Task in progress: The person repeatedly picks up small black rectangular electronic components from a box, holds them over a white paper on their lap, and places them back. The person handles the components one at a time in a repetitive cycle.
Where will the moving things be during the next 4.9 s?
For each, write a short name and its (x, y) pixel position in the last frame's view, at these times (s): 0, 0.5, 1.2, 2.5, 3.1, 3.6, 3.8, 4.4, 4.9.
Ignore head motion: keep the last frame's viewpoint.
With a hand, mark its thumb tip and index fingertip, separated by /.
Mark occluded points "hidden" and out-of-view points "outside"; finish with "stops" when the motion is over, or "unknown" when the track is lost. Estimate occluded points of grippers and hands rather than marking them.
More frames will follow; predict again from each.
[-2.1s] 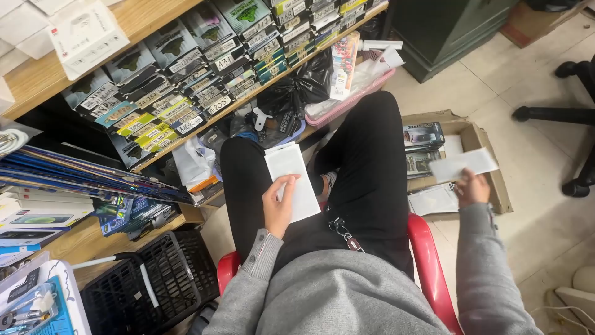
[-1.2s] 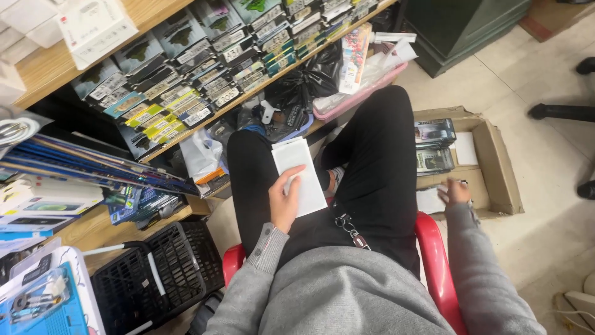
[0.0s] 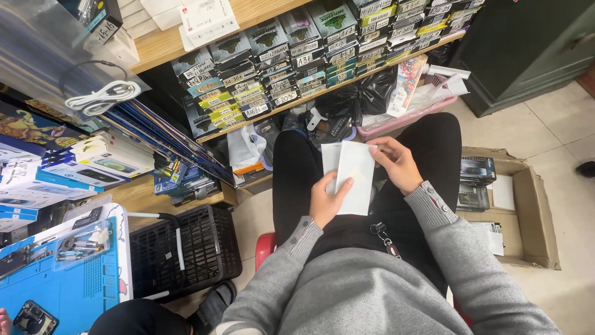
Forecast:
white paper sleeve: (354, 178) (357, 182) (363, 188) (353, 184) (355, 186) (344, 182) (348, 183) stops
black screen protector with gold logo: hidden hidden (375, 149) (372, 149) (359, 153) (340, 145) (350, 148) (357, 151) (357, 150)
left hand: (356, 181)/(347, 176) (361, 184)/(352, 182) (368, 188)/(359, 185) (348, 172)/(349, 174) (352, 177)/(353, 189) (333, 175)/(338, 184) (340, 177)/(343, 187) (343, 180)/(346, 187) (344, 177)/(347, 185)
right hand: (370, 150)/(367, 144) (373, 146)/(368, 149) (388, 139)/(381, 142) (389, 135)/(386, 139) (380, 142)/(372, 121) (346, 172)/(332, 172) (367, 153)/(350, 157) (360, 157)/(349, 140) (357, 160)/(341, 158)

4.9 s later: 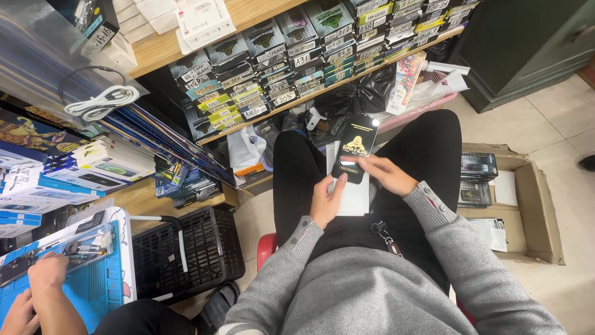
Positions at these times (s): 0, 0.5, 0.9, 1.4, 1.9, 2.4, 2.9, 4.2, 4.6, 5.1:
black screen protector with gold logo: (355, 149) (365, 157) (356, 150) (360, 153) (361, 154) (347, 146) (359, 153) (357, 153) (349, 147) (358, 152)
right hand: (356, 160)/(340, 158) (382, 138)/(377, 117) (352, 167)/(336, 159) (367, 146)/(351, 151) (365, 147)/(360, 124) (350, 172)/(335, 167) (382, 135)/(378, 113) (372, 146)/(374, 120) (348, 172)/(334, 168) (374, 145)/(373, 122)

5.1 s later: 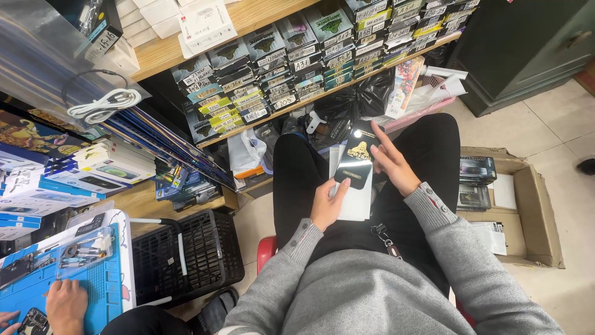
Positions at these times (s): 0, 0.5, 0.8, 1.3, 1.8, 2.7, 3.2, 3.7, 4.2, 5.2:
right hand: (374, 147)/(373, 124) (347, 177)/(334, 172) (369, 152)/(356, 142) (363, 156)/(357, 132) (350, 181)/(335, 171) (352, 171)/(341, 153) (374, 145)/(364, 129) (354, 168)/(347, 144) (355, 166)/(340, 164) (350, 177)/(335, 172)

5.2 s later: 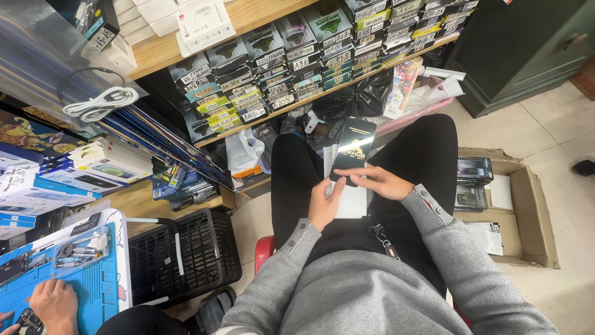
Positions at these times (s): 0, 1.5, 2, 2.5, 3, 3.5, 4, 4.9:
white paper sleeve: (349, 186) (356, 191) (348, 186) (351, 188) (353, 190) (351, 204) stops
black screen protector with gold logo: (352, 152) (361, 158) (350, 150) (355, 154) (360, 155) (355, 169) (382, 131) (370, 142)
left hand: (341, 180)/(344, 187) (351, 185)/(352, 190) (341, 180)/(344, 185) (345, 181)/(347, 187) (353, 179)/(354, 187) (340, 174)/(347, 171) (343, 179)/(347, 180) (343, 175)/(347, 177)
right hand: (349, 177)/(334, 172) (373, 143)/(372, 119) (348, 178)/(335, 161) (375, 144)/(369, 124) (367, 151)/(362, 144) (357, 162)/(350, 159) (394, 137)/(393, 131) (379, 140)/(374, 132)

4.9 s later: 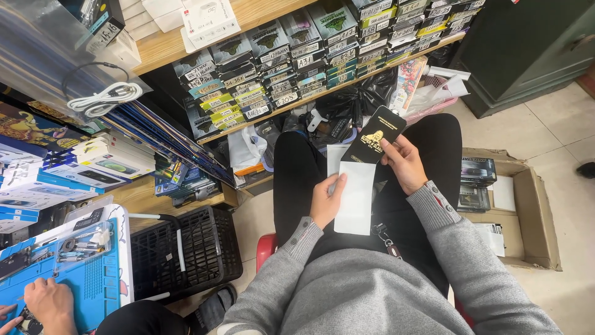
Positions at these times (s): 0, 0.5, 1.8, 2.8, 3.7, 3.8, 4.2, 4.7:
white paper sleeve: (354, 198) (355, 198) (358, 190) (506, 221) (488, 235) stops
stack of white paper sleeves: (336, 168) (338, 169) (334, 170) (347, 176) (351, 176) (351, 176) (350, 177) (338, 173)
left hand: (346, 173)/(351, 175) (348, 174)/(352, 176) (344, 173)/(346, 175) (349, 175)/(355, 175) (353, 176)/(360, 174) (354, 179)/(360, 174) (357, 182)/(361, 175) (357, 179)/(344, 159)
right hand: (383, 139)/(378, 131) (379, 143)/(373, 135) (359, 169)/(354, 157) (496, 227)/(507, 230) (478, 234)/(477, 235) (484, 214)/(483, 214) (424, 125)/(416, 125) (375, 144)/(374, 142)

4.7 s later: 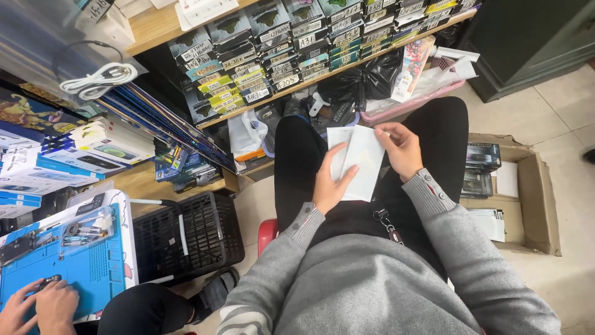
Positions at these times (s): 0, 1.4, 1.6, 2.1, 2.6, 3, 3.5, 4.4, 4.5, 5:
white paper sleeve: (362, 164) (366, 166) (367, 167) (352, 161) (360, 172) (360, 172) (347, 165) (356, 170) stops
black screen protector with gold logo: hidden (379, 124) (405, 113) (402, 114) (370, 139) (364, 139) (348, 131) (363, 135) stops
left hand: (358, 165)/(345, 144) (366, 172)/(363, 175) (365, 169)/(362, 176) (349, 159)/(351, 166) (360, 165)/(359, 179) (359, 161)/(360, 175) (342, 161)/(345, 170) (352, 162)/(354, 175) stops
right hand: (376, 129)/(376, 127) (388, 123)/(386, 132) (427, 107)/(425, 118) (423, 104)/(418, 111) (384, 125)/(378, 124) (387, 128)/(379, 109) (351, 167)/(336, 155) (364, 144)/(353, 125) (357, 153)/(345, 136) (366, 141)/(351, 138)

